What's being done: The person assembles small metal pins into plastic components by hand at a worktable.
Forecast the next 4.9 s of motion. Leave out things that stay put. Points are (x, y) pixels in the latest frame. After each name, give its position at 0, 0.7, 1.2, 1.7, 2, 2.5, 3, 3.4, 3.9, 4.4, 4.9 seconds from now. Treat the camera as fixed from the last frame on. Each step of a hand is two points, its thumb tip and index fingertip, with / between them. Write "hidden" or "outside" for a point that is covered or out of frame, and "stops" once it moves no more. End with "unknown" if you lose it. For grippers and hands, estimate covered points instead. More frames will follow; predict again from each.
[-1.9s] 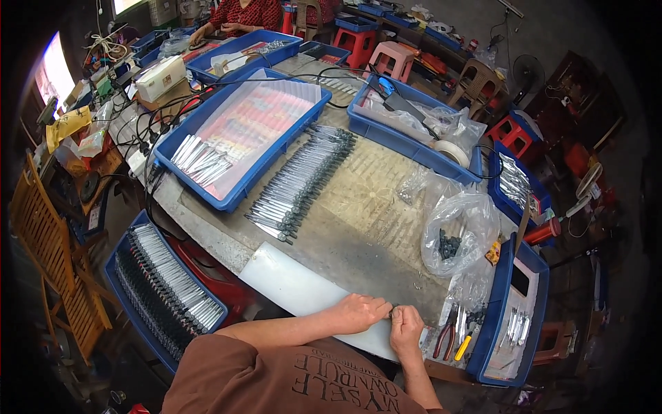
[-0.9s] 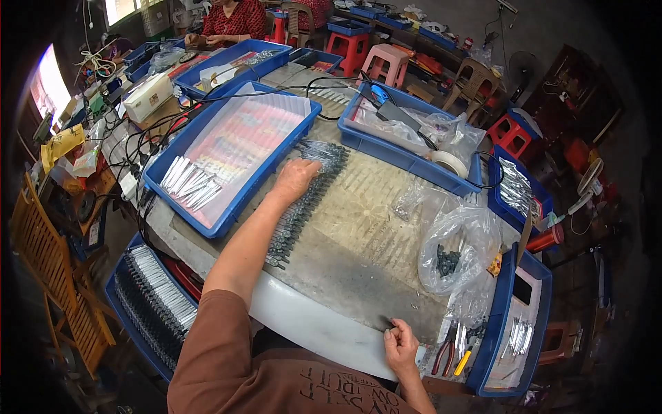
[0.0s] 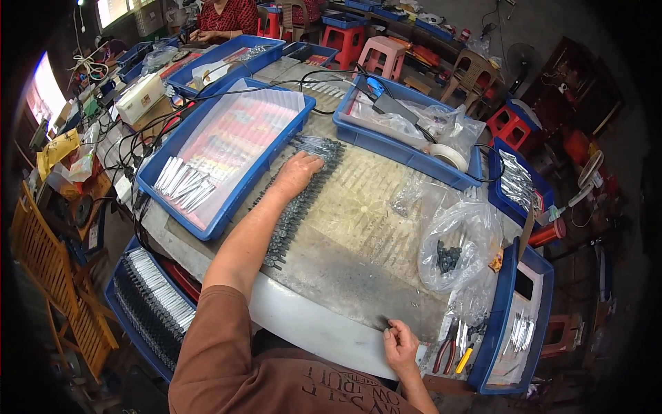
silver metal compass leg: hidden hidden hidden hidden hidden (205, 176) (302, 256) (370, 323) (353, 313) (353, 320) (357, 323)
left hand: (316, 170)/(322, 162) (319, 170)/(320, 160) (260, 181)/(260, 163) (205, 191)/(204, 190) (206, 190)/(207, 189) (203, 180)/(202, 179) (304, 254)/(304, 250) (373, 328)/(370, 327) (357, 308)/(353, 308) (357, 315)/(353, 316) (360, 317)/(357, 318)
right hand: (386, 331)/(392, 321) (387, 331)/(391, 322) (391, 327)/(394, 319) (392, 325)/(394, 317) (392, 325)/(394, 317) (388, 326)/(390, 318) (382, 328)/(384, 322) (365, 340)/(368, 336) (508, 328)/(508, 326) (501, 343)/(501, 340) (507, 333)/(505, 334)

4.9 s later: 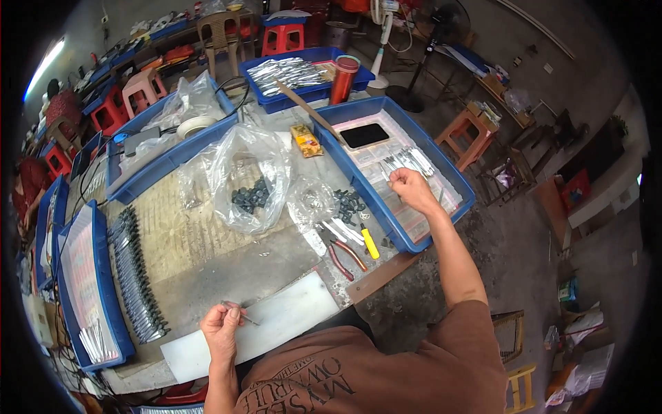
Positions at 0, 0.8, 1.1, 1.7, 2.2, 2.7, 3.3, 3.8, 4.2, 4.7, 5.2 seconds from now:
silver metal compass leg: (240, 314) (274, 301) (271, 304) (272, 303) (272, 303) (273, 304) (274, 304) (275, 304) (273, 310) (278, 305) (273, 294)
silver metal compass leg: (394, 181) (289, 303) (284, 305) (282, 301) (283, 304) (284, 305) (283, 306) (283, 308) (275, 311) (281, 306) (276, 296)
left hand: (235, 309)/(237, 310) (270, 293)/(274, 291) (267, 294)/(272, 294) (267, 295)/(271, 295) (268, 295)/(272, 296) (268, 295)/(273, 297) (269, 294)/(274, 295) (269, 293)/(274, 296) (272, 301)/(273, 305) (285, 313)/(283, 310) (276, 295)/(267, 294)
right hand: (392, 184)/(392, 186) (286, 305)/(284, 298) (283, 307)/(281, 306) (282, 307)/(284, 302) (281, 304)/(281, 304) (282, 304)/(281, 304) (279, 305)/(279, 307) (279, 305)/(280, 307) (281, 300)/(285, 297) (281, 308)/(288, 305) (274, 284)/(282, 289)

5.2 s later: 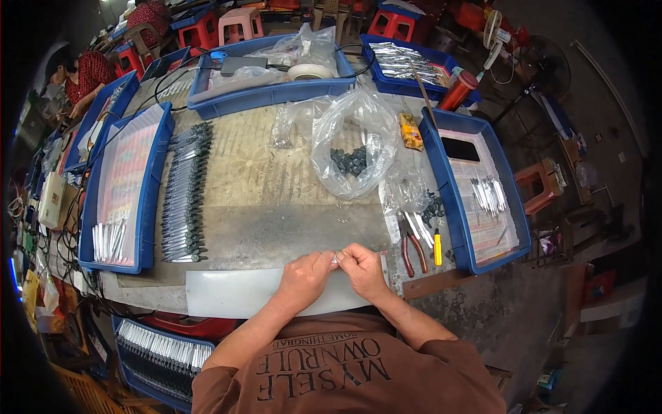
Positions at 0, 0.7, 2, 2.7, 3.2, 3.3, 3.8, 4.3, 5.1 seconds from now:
silver metal compass leg: (333, 262) (326, 251) (331, 264) (331, 274) (329, 274) (329, 275) hidden hidden hidden
silver metal compass leg: (335, 264) (327, 254) (332, 267) (333, 276) (330, 277) (330, 278) hidden hidden hidden
dark plastic compass head: hidden (339, 157) (349, 261) (340, 272) (338, 273) (336, 274) (338, 269) stops
left hand: (335, 264)/(328, 260) (327, 257)/(319, 254) (330, 271)/(323, 263) (335, 278)/(328, 269) (330, 280)/(325, 269) (330, 280)/(324, 270) (330, 277)/(325, 266) stops
right hand: (339, 252)/(343, 260) (342, 161)/(350, 159) (351, 268)/(346, 253) (345, 276)/(339, 263) (341, 277)/(337, 264) (340, 278)/(337, 266) (342, 275)/(337, 261) stops

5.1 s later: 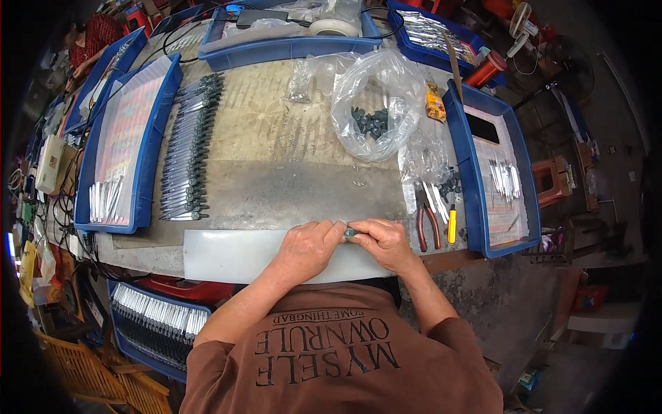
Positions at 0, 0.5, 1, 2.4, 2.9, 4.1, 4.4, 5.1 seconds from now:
right hand: (355, 238)/(353, 224) (372, 216)/(371, 207) (370, 188)/(371, 183) (353, 223)/(358, 221) (354, 221)/(357, 220) (364, 176)/(367, 178) (367, 178)/(369, 180) (354, 219)/(354, 217)

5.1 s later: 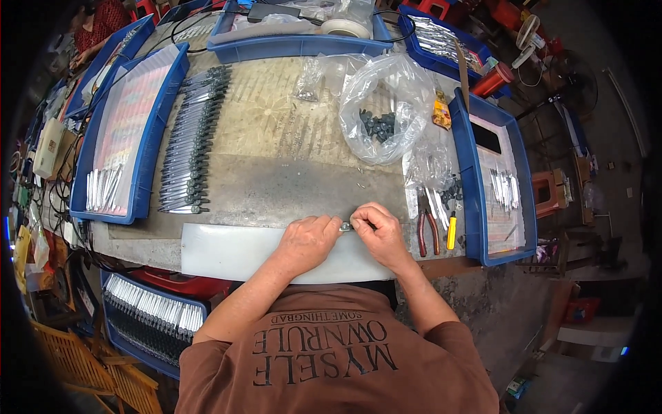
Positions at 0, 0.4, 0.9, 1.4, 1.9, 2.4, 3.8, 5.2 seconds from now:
dark plastic compass head: (346, 227) (345, 225) (346, 227) (346, 226) (346, 227) (345, 225) (342, 224) (224, 129)
left hand: (338, 234)/(337, 224) (338, 233)/(335, 223) (340, 233)/(335, 225) (336, 233)/(333, 226) (337, 234)/(335, 224) (336, 234)/(335, 222) (338, 233)/(333, 224) (219, 141)/(214, 130)
right hand: (356, 220)/(356, 219) (356, 223)/(358, 220) (358, 227)/(361, 225) (356, 230)/(358, 228) (354, 231)/(356, 227) (354, 229)/(359, 226) (347, 219)/(353, 225) (342, 230)/(342, 222)

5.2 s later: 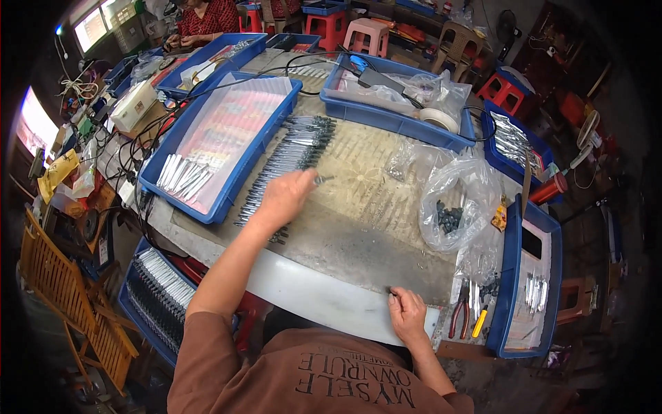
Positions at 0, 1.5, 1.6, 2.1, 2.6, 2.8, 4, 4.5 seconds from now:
dark plastic compass head: (322, 179) (314, 146) (316, 146) hidden hidden hidden hidden hidden
silver metal compass leg: hidden hidden hidden hidden hidden hidden (220, 147) (360, 264)
left hand: (313, 188)/(313, 177) (310, 153)/(311, 144) (310, 152)/(312, 144) (304, 159)/(305, 150) (209, 161)/(204, 146) (188, 168)/(183, 156) (225, 151)/(226, 142) (363, 261)/(363, 255)

